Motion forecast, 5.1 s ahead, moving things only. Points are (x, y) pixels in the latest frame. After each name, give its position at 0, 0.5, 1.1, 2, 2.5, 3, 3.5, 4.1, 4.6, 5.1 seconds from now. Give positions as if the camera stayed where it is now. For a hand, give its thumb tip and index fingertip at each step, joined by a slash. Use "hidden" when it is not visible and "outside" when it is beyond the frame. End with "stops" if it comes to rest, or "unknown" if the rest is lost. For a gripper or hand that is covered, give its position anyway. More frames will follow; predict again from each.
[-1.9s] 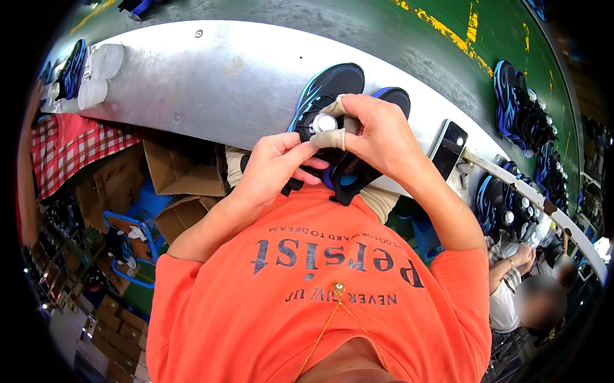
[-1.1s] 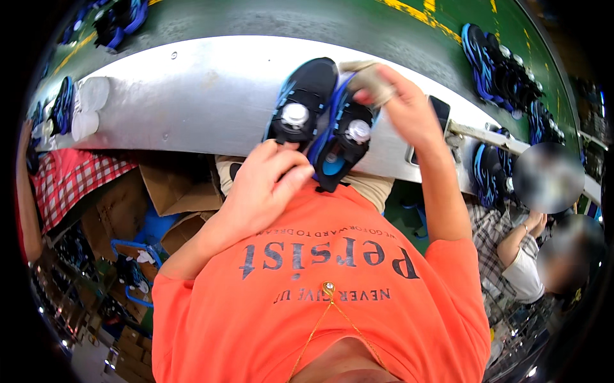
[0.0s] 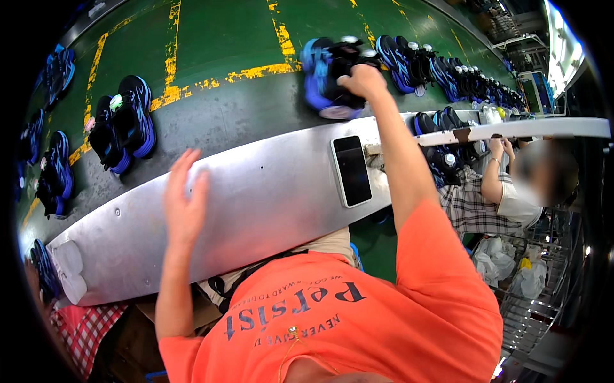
black and blue dial sneaker: (322, 77) (202, 192) (198, 198) (198, 198) (198, 198) (208, 209) (218, 221) (225, 214) (229, 201) (243, 213)
black and blue dial sneaker: (353, 65) (247, 224) (262, 212) (259, 206) (265, 199) (278, 212) (278, 212) (278, 212) (278, 212) (274, 199)
left hand: (203, 175)/(196, 154) (180, 210)/(173, 184) (231, 217)/(229, 213) (259, 243)/(269, 244) (263, 250)/(271, 250) (184, 208)/(183, 202) (221, 235)/(225, 238) (233, 233)/(237, 232) (243, 222)/(245, 230) (237, 201)/(237, 193)
right hand: (340, 83)/(351, 79) (257, 276)/(246, 264) (276, 225)/(251, 219) (275, 231)/(254, 216) (268, 226)/(260, 205) (230, 219)/(195, 207) (239, 230)/(205, 219) (234, 226)/(224, 204) (240, 210)/(232, 188) (297, 230)/(289, 209)

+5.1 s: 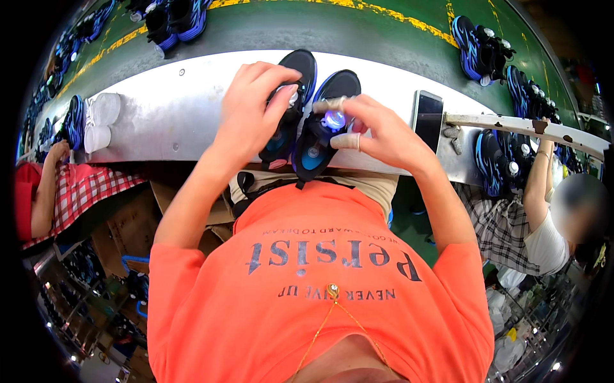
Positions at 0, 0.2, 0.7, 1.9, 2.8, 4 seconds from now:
black and blue dial sneaker: (290, 103) (289, 104) (289, 104) (288, 120) (283, 123) (283, 114)
black and blue dial sneaker: (324, 124) (330, 120) (332, 125) (253, 3) stops
left hand: (289, 84)/(293, 77) (327, 158)/(327, 161) (325, 146)/(335, 151) (294, 113)/(301, 90) (289, 122)/(292, 93) (266, 164)/(273, 152)
right hand: (335, 141)/(336, 120) (336, 133)/(332, 104) (333, 137)/(327, 113) (275, 71)/(275, 55) (267, 76)/(265, 58) (287, 123)/(279, 108)

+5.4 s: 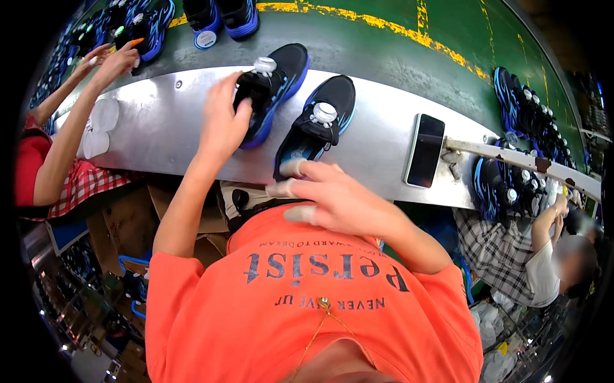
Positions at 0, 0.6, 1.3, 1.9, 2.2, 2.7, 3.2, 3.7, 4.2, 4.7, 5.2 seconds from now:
black and blue dial sneaker: (269, 91) (272, 90) (272, 90) (272, 90) (272, 90) (279, 117) (282, 128) (293, 118) (302, 123) (313, 129) (329, 148)
black and blue dial sneaker: (315, 126) (328, 137) (339, 128) (341, 131) (340, 146) (340, 146) (340, 146) (340, 146) (340, 146) (340, 146) (356, 138)
left hand: (244, 106)/(247, 82) (298, 117)/(298, 110) (325, 144)/(320, 150) (332, 155)/(334, 156) (252, 92)/(250, 83) (265, 114)/(269, 105) (274, 106)/(275, 101) (293, 133)/(295, 141) (298, 135)/(299, 141) (294, 136)/(290, 143) (350, 159)/(350, 164)
right hand: (297, 210)/(287, 189) (343, 148)/(328, 123) (344, 142)/(344, 123) (348, 140)/(349, 122) (342, 54)/(318, 36) (295, 123)/(276, 91) (306, 126)/(291, 105) (306, 118)/(300, 98) (310, 122)/(312, 105) (338, 100)/(335, 86) (363, 156)/(365, 133)

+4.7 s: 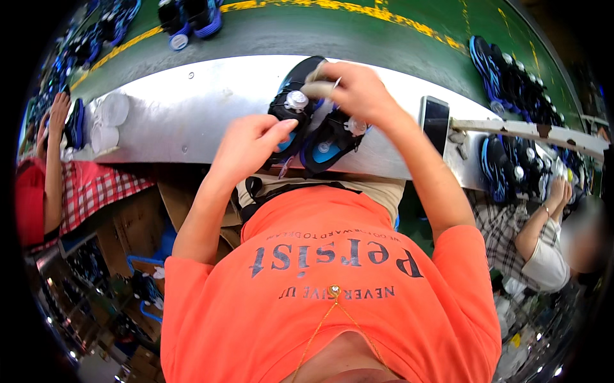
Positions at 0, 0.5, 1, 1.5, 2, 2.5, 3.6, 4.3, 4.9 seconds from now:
black and blue dial sneaker: (293, 107) (304, 116) (304, 116) (304, 116) (304, 116) (304, 116) (282, 115) (285, 127) (287, 133)
black and blue dial sneaker: (336, 136) (344, 124) (348, 126) (350, 128) (346, 133) (343, 136) (336, 123) stops
left hand: (283, 125)/(281, 133) (338, 142)/(340, 149) (338, 151)/(344, 154) (341, 155)/(347, 155) (340, 157)/(346, 159) (334, 158)/(341, 160) (288, 121)/(295, 101) (301, 147)/(306, 120) (295, 158)/(304, 136)
right hand: (320, 88)/(317, 76) (350, 136)/(349, 115) (352, 140)/(351, 123) (346, 145)/(344, 123) (345, 149)/(343, 124) (339, 156)/(332, 137) (281, 75)/(281, 67) (275, 94)/(271, 87) (277, 98)/(274, 90)

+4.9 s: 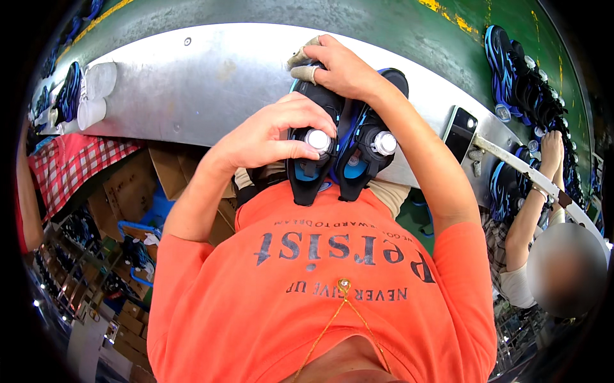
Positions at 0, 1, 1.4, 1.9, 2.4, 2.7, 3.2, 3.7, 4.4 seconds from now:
black and blue dial sneaker: (314, 142) (321, 124) (320, 127) (321, 115) outside outside outside stops
black and blue dial sneaker: (371, 139) (371, 139) (371, 139) (371, 139) (339, 10) outside outside stops
black and blue dial sneaker: (501, 67) (501, 67) (501, 67) (501, 67) (501, 67) (484, 52) (339, 65) (359, 68) (359, 68)
black and blue dial sneaker: (521, 79) (521, 79) (521, 79) (521, 79) (521, 79) (509, 66) (422, 101) (415, 125) (427, 145)
left hand: (313, 154)/(328, 131) (316, 144)/(328, 149) (318, 145)/(331, 151) (304, 150)/(309, 162) (301, 12)/(290, 12) outside (310, 88)/(309, 62) (315, 114)/(322, 94) (352, 111)/(345, 112)
right hand: (299, 71)/(296, 59) (324, 137)/(318, 115) (334, 141)/(314, 120) (302, 170)/(312, 106) (476, 66)/(482, 55) (482, 84)/(495, 81) (329, 162)/(340, 129) (399, 114)/(384, 73) (376, 144)/(375, 116)

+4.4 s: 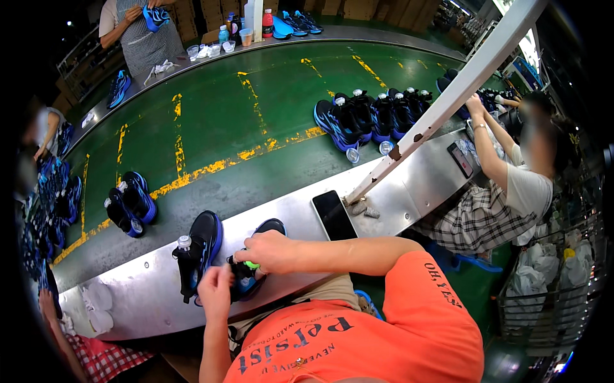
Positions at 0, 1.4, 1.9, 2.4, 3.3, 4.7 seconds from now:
black and blue dial sneaker: (199, 251) (220, 265) (234, 264) (242, 264) (258, 258) (260, 252)
black and blue dial sneaker: (254, 260) (272, 265) (272, 265) (272, 265) (298, 254) (300, 243)
left hand: (231, 270)/(232, 272) (203, 273)/(201, 263) (206, 267)/(209, 268) (236, 276)/(239, 278) (258, 260)/(260, 246) (301, 263)/(303, 263)
right hand: (261, 277)/(244, 262) (232, 260)/(202, 251) (242, 271)/(221, 259) (238, 267)/(235, 257) (285, 258)/(276, 246) (305, 259)/(291, 243)

